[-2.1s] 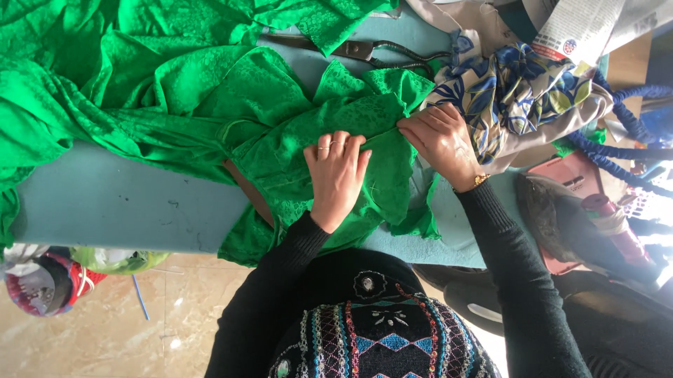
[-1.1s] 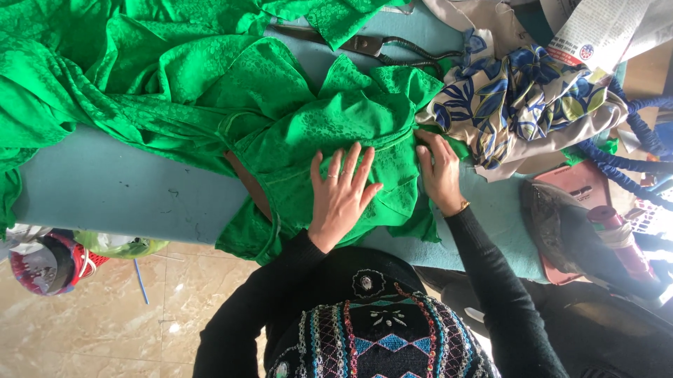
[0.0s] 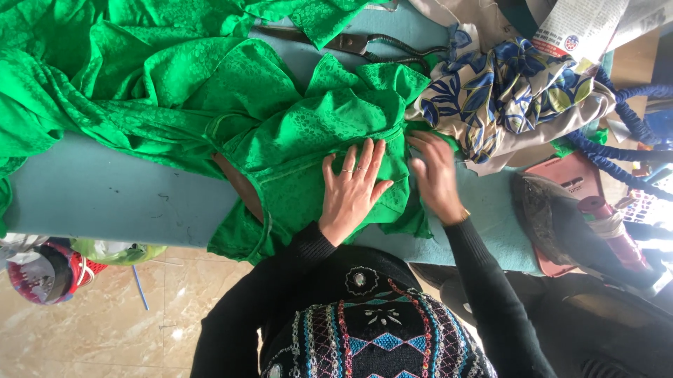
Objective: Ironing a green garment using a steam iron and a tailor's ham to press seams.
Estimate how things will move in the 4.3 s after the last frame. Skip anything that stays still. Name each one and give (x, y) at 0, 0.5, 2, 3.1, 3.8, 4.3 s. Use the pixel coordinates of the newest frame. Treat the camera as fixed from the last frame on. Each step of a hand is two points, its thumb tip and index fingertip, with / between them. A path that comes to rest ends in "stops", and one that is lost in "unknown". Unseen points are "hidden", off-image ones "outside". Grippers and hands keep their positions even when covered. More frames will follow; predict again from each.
green satin garment: (303, 149) (302, 148) (295, 147) (297, 144) (293, 146) (279, 146)
steam iron with red handle: (578, 228) (572, 223) (418, 156) (464, 167) (454, 168) (366, 166)
left hand: (393, 179)/(384, 142) (406, 173)/(387, 130) (351, 186)/(331, 157) (318, 187)/(298, 165) (317, 191)/(297, 168) (309, 196)/(290, 172)
right hand: (412, 160)/(409, 139) (590, 232)/(604, 207) (418, 164)/(441, 142) (467, 152)/(489, 124) (466, 162)/(483, 139) (365, 179)/(390, 153)

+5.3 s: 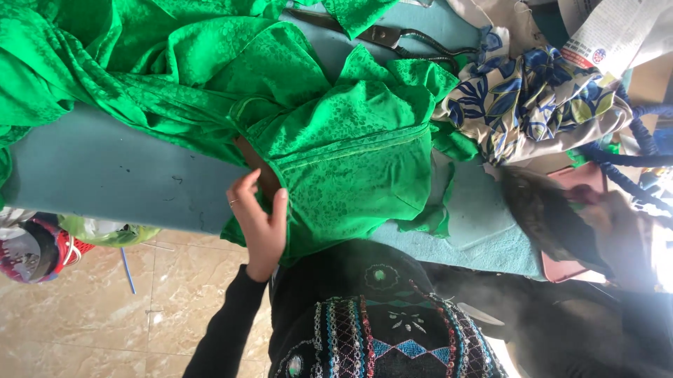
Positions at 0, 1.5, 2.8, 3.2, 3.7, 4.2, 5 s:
green satin garment: (326, 152) (361, 157) (358, 164) (329, 152) (336, 135) (336, 146) (339, 144)
steam iron with red handle: (563, 218) (600, 231) stops
brown tailor's ham: (259, 168) (232, 155) (264, 115) (257, 123) stops
left hand: (280, 190)/(257, 172) (276, 206)/(278, 173) (272, 174)/(291, 155) (260, 169)/(261, 158) (367, 178)/(372, 162) (420, 191)/(430, 163) (437, 157)/(428, 155)
right hand: (591, 198)/(594, 207) (542, 171)/(540, 167) (513, 114)/(522, 62) (430, 183)/(454, 155) (440, 171)/(467, 147) (449, 180)/(462, 169) (448, 165)/(454, 160)

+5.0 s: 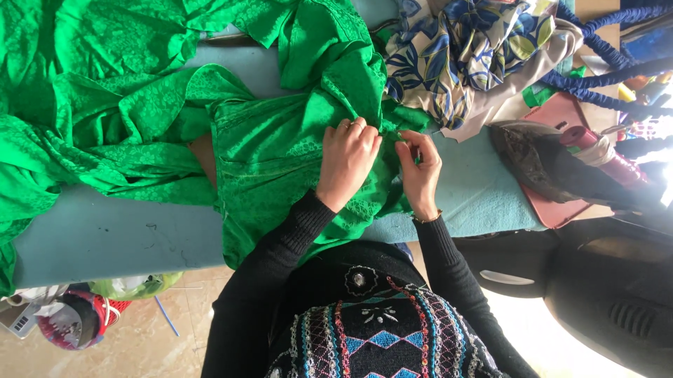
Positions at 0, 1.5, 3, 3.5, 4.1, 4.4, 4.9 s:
left hand: (380, 138)/(370, 138) (386, 142)/(373, 136) (384, 178)/(374, 144) (380, 176)/(373, 145) (383, 138)/(381, 132) (378, 132)/(376, 130) (376, 136)/(374, 128)
right hand: (396, 142)/(400, 136) (409, 137)/(417, 142) (368, 131)/(374, 115) (384, 161)/(379, 142) (386, 155)/(384, 139) (389, 150)/(383, 138) (391, 146)/(395, 135)

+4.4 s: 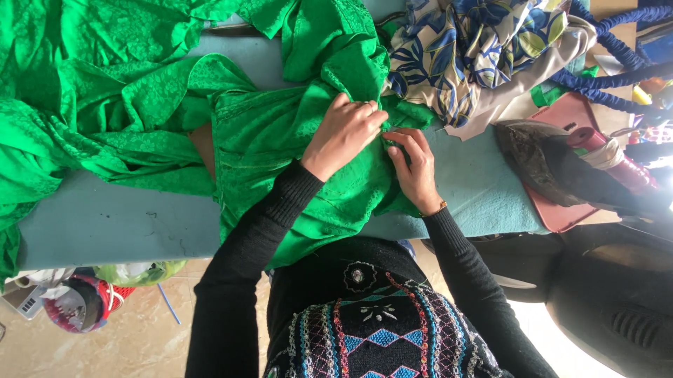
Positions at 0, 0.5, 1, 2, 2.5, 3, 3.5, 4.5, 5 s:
left hand: (380, 127)/(378, 125) (377, 131)/(375, 123) (374, 132)/(376, 115) (377, 120)/(371, 123) (370, 122)/(374, 115) (363, 129)/(388, 121) (391, 135)/(372, 126) (363, 129)/(363, 120) (375, 146)/(373, 142)
right hand: (390, 146)/(384, 133) (392, 141)/(396, 131) (378, 133)/(387, 127) (380, 134)/(386, 127) (390, 131)/(391, 131) (379, 142)/(384, 131) (385, 147)/(387, 134) (388, 115)/(398, 120) (403, 110)/(398, 123)

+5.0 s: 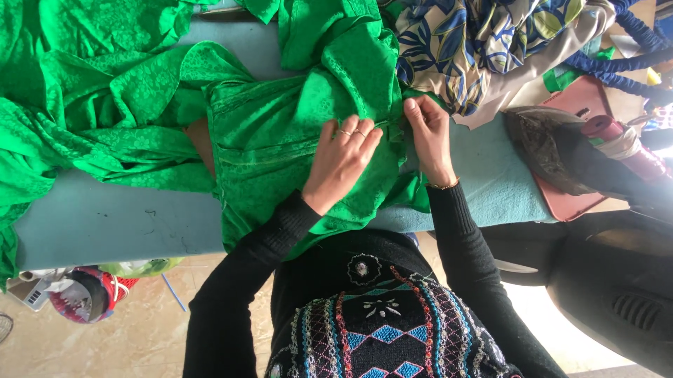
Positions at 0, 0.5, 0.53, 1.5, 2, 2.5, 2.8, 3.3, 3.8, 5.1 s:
steam iron with red handle: (573, 151) (573, 151) (573, 151) (571, 152) (537, 169) (453, 157) (460, 153) (452, 153) (443, 150) (433, 149)
left hand: (379, 139)/(377, 135) (376, 142)/(386, 122) (378, 141)/(385, 121) (370, 128)/(371, 131) (385, 169)/(377, 133) (384, 175)/(371, 139) (383, 176)/(371, 140) (375, 179)/(359, 145) (364, 179)/(345, 147) (352, 178)/(333, 149)
right hand: (408, 100)/(403, 114) (411, 103)/(378, 102) (411, 105)/(382, 98) (575, 136)/(649, 104) (556, 153)/(570, 131) (462, 151)/(478, 129) (471, 136)/(482, 124) (463, 144)/(472, 127) (456, 143)/(459, 122) (444, 150)/(462, 132)

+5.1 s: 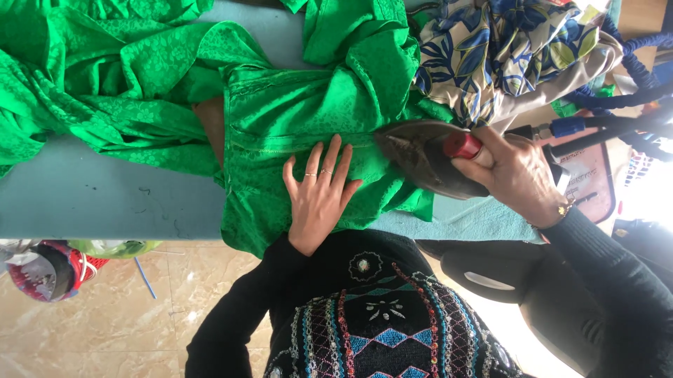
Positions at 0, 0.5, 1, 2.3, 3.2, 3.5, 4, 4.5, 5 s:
green satin garment: (294, 128) (295, 129) (297, 129) (298, 120) (299, 111) (328, 147) (328, 152) (294, 135) (289, 137)
steam iron with red handle: (447, 158) (473, 162) (475, 179) (476, 161) (592, 185) stops
left hand: (363, 177)/(348, 146) (361, 179)/(345, 147) (390, 172)/(384, 137) (330, 168)/(311, 139) (387, 102)/(410, 101) (364, 93)/(373, 90) (357, 119)/(360, 87) (380, 123)/(370, 126) (375, 123)/(369, 126)
right hand: (456, 161)/(475, 145) (477, 158)/(496, 145) (483, 179)/(499, 163) (481, 163)/(501, 152) (564, 168)/(563, 154) (406, 151)/(420, 127) (384, 164)/(393, 152) (389, 149)/(399, 140) (379, 134)/(393, 118)

